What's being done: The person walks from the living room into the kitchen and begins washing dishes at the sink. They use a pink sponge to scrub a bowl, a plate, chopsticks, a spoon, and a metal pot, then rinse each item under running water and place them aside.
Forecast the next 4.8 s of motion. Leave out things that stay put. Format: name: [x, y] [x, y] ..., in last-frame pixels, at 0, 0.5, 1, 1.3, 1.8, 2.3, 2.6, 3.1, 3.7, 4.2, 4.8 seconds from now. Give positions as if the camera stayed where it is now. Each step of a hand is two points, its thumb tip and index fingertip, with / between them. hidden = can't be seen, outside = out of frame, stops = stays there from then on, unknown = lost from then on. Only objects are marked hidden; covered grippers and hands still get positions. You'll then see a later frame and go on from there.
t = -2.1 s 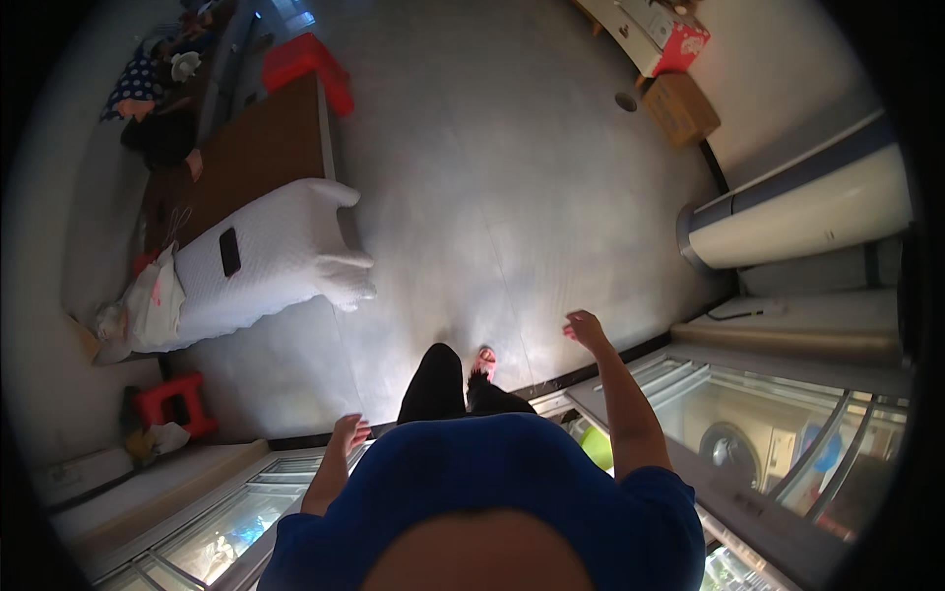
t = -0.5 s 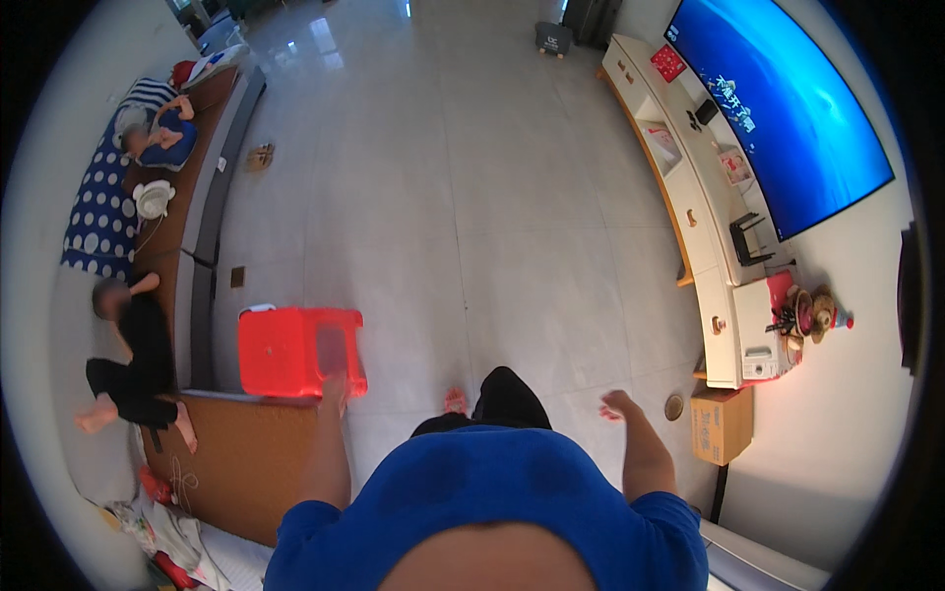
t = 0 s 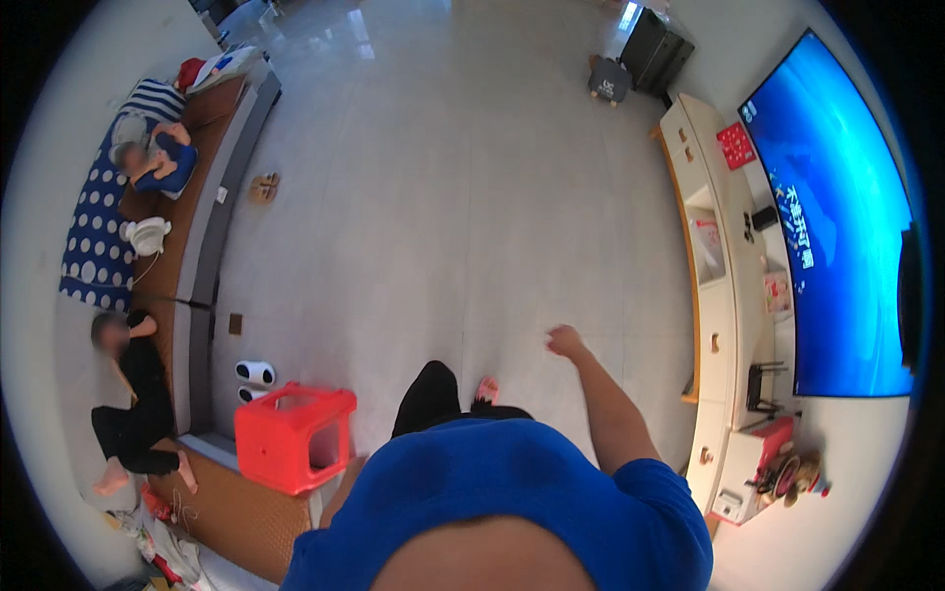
left hand: [358, 442]/[362, 444] [317, 240]/[320, 240] [356, 149]/[358, 151] [345, 138]/[347, 138] [323, 22]/[325, 25] [321, 51]/[324, 49] [291, 31]/[295, 30] [292, 21]/[293, 24] [259, 8]/[259, 10] [260, 7]/[261, 7] [227, 10]/[227, 10]
right hand: [543, 348]/[542, 344] [552, 232]/[554, 235] [507, 100]/[510, 102] [441, 37]/[441, 41] [471, 28]/[471, 29] outside outside outside outside outside outside

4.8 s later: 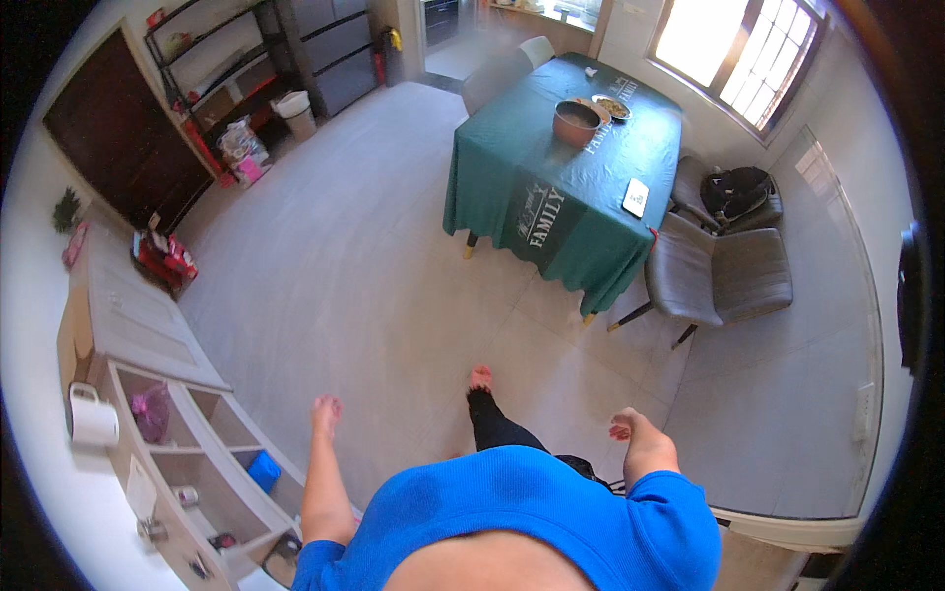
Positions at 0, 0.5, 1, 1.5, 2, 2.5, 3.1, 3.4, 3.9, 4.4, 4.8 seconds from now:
left hand: [329, 400]/[331, 398] [349, 352]/[352, 354] [284, 209]/[287, 211] [320, 152]/[321, 155] [323, 113]/[325, 112] [379, 62]/[381, 66] [404, 44]/[403, 43] [437, 19]/[437, 18] [426, 36]/[426, 35] [463, 5]/[465, 5] outside
right hand: [610, 419]/[608, 424] [456, 242]/[452, 240] [427, 156]/[427, 162] [414, 102]/[413, 107] [455, 96]/[454, 99] [464, 63]/[463, 64] [478, 49]/[477, 49] [489, 43]/[488, 44] [494, 26]/[493, 28] [516, 22]/[515, 24] [531, 21]/[530, 23]

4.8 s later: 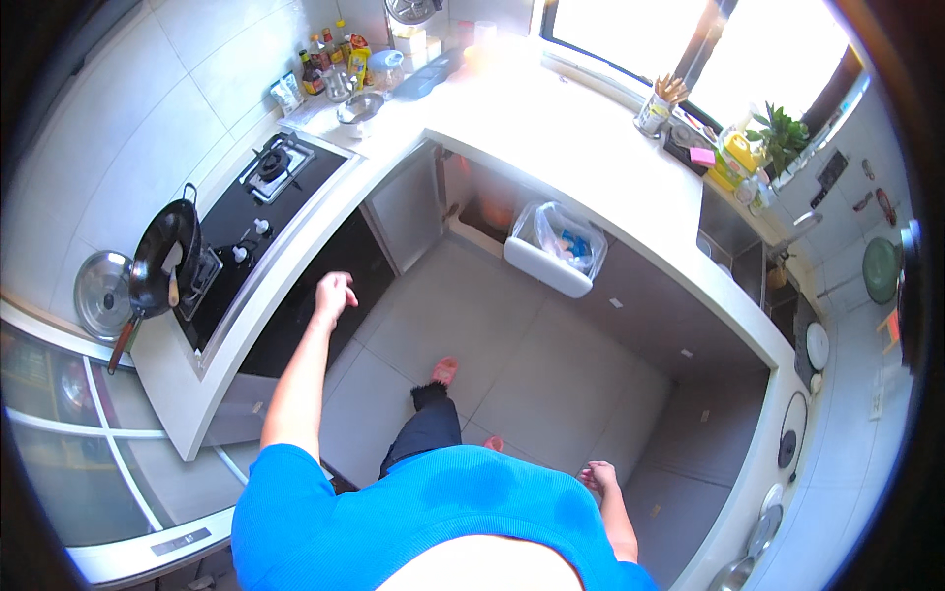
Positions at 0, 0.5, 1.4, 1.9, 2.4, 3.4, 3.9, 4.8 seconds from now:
small metal pot with white handle: [360, 108] [369, 117] [599, 152] [726, 202] [766, 237] [778, 245] [770, 242] [761, 229]
left hand: [347, 274]/[352, 277] [361, 143]/[349, 146] [549, 173]/[550, 176] [681, 212]/[680, 219] [729, 246]/[727, 252] [741, 260]/[740, 266] [732, 255]/[730, 262] [735, 254]/[733, 260]
right hand: [593, 464]/[588, 462] [591, 430]/[587, 430] [649, 450]/[642, 452] [734, 335]/[729, 333] [791, 282]/[788, 280] [791, 283]/[787, 281] [783, 282]/[779, 279] [754, 260]/[749, 260]

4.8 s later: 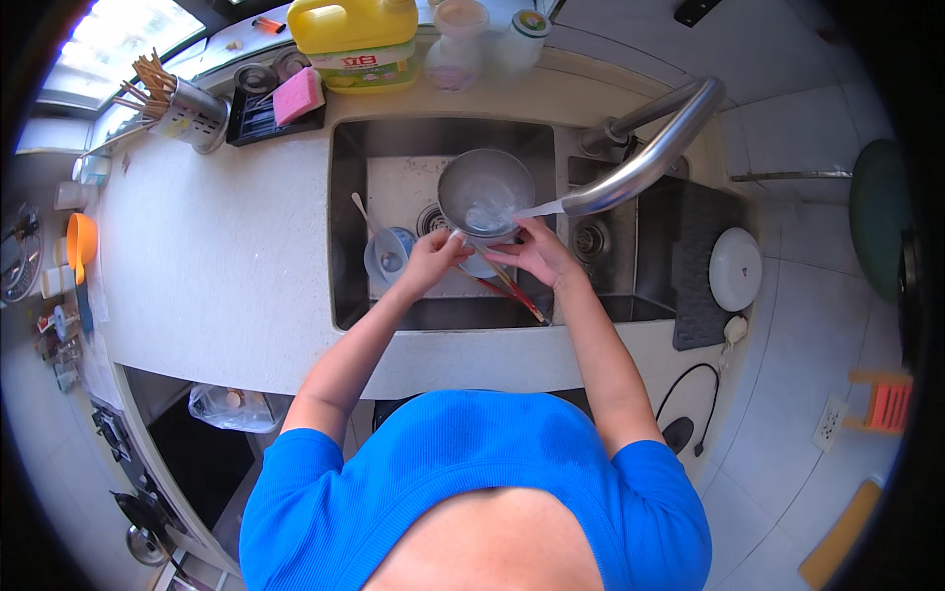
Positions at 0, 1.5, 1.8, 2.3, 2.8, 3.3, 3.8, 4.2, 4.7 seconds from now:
small metal pot with white handle: [486, 195] [522, 221] [528, 211] [527, 219] [520, 222] [500, 254] [481, 256] stops
bunch of red-tipped chopsticks: [515, 290] [503, 293] [510, 307] [483, 299] [459, 227] [440, 198] [435, 220] [473, 285] [502, 258]
white bowl with blue pattern: [478, 264] [478, 264] [478, 264] [476, 240] [473, 217] [471, 197] [464, 187] stops
left hand: [463, 235]/[466, 246] [465, 269]/[470, 267] [511, 268]/[509, 275] [487, 273]/[486, 276] [473, 227]/[463, 223] [440, 209]/[436, 202] [445, 228]/[433, 224] [482, 275]/[489, 284] [457, 217]/[465, 221]
right hand: [517, 227]/[515, 215] [545, 254]/[538, 241] [549, 246]/[540, 237] [546, 256]/[546, 234] [548, 265]/[552, 230] [520, 293]/[524, 261] [497, 281]/[507, 256] [506, 262]/[512, 247] [506, 280]/[507, 258]

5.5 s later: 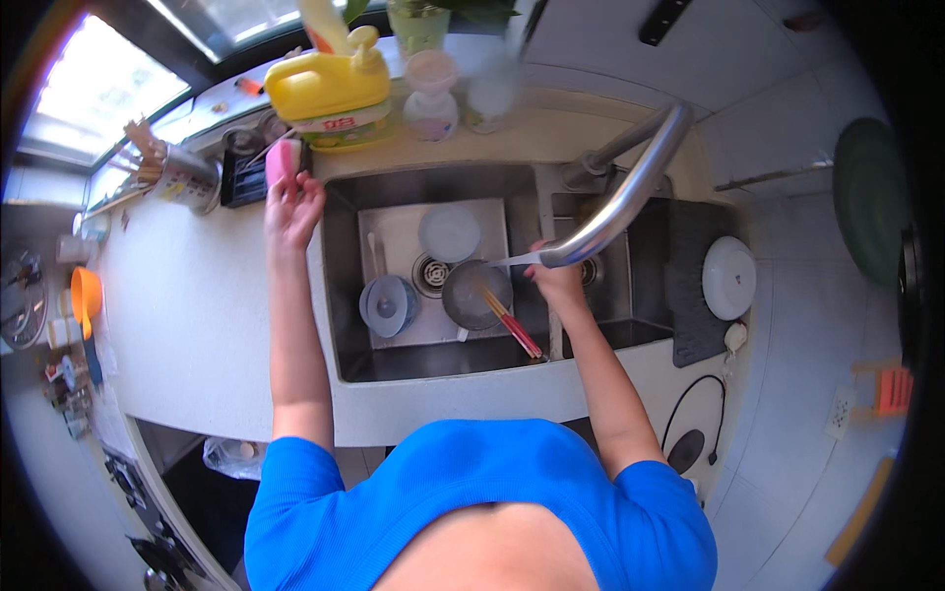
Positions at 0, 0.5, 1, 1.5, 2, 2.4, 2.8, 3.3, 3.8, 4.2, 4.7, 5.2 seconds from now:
pink sponge: [282, 165] [380, 255] [414, 195] [368, 98] [428, 176] [505, 305] [483, 292] [452, 273] [442, 291] [451, 291] [460, 295] [472, 300]
white bowl with blue pattern: [450, 232] [450, 232] [450, 232] [450, 232] [450, 232] [458, 233] [439, 231] [426, 258] [442, 268] [451, 264] [467, 292] [459, 280]
left hand: [284, 178]/[291, 178] [376, 289]/[367, 295] [312, 111]/[323, 105] [376, 31]/[378, 33] [332, 53]/[329, 48] [444, 251]/[438, 249] [426, 251]/[418, 243] [420, 257]/[402, 243] [415, 254]/[413, 245] [428, 257]/[423, 246] [447, 295]/[452, 269] [454, 305]/[468, 302]
right hand: [535, 253]/[534, 248] [638, 183]/[640, 171] [422, 183]/[420, 178] [383, 83]/[380, 77] [439, 160]/[435, 148] [504, 292]/[507, 290] [463, 304]/[457, 296] [461, 257]/[457, 256] [442, 297]/[434, 291] [460, 294]/[458, 287] [479, 292]/[480, 288] [482, 304]/[478, 283]

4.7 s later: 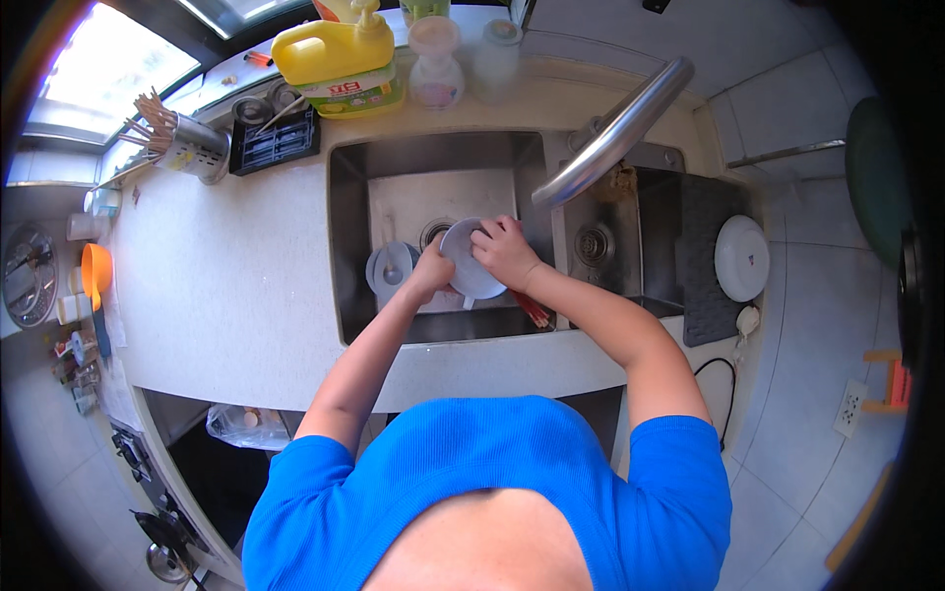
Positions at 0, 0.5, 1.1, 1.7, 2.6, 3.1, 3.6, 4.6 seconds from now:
pink sponge: [463, 259] [472, 260] [481, 268] [488, 275] [493, 291] [498, 301] [493, 299] [456, 233]
white bowl with blue pattern: [472, 260] [465, 247] [473, 250] [440, 248] [436, 254] [264, 226] stops
metal spoon: [393, 257] [393, 257] [393, 257] [393, 257] [393, 257] [393, 257] [383, 254] [424, 261]
left hand: [452, 262]/[457, 237] [459, 272]/[473, 269] [462, 258]/[434, 254] [431, 270]/[443, 266] [433, 275]/[452, 277] [272, 253]/[260, 251] [382, 245]/[375, 244] [388, 253]/[416, 248]
right hand: [484, 259]/[485, 255] [485, 268]/[481, 246] [479, 233]/[451, 231] [487, 265]/[492, 252] [506, 292]/[504, 278] [494, 294]/[498, 277] [488, 295]/[493, 279] [472, 240]/[472, 220]

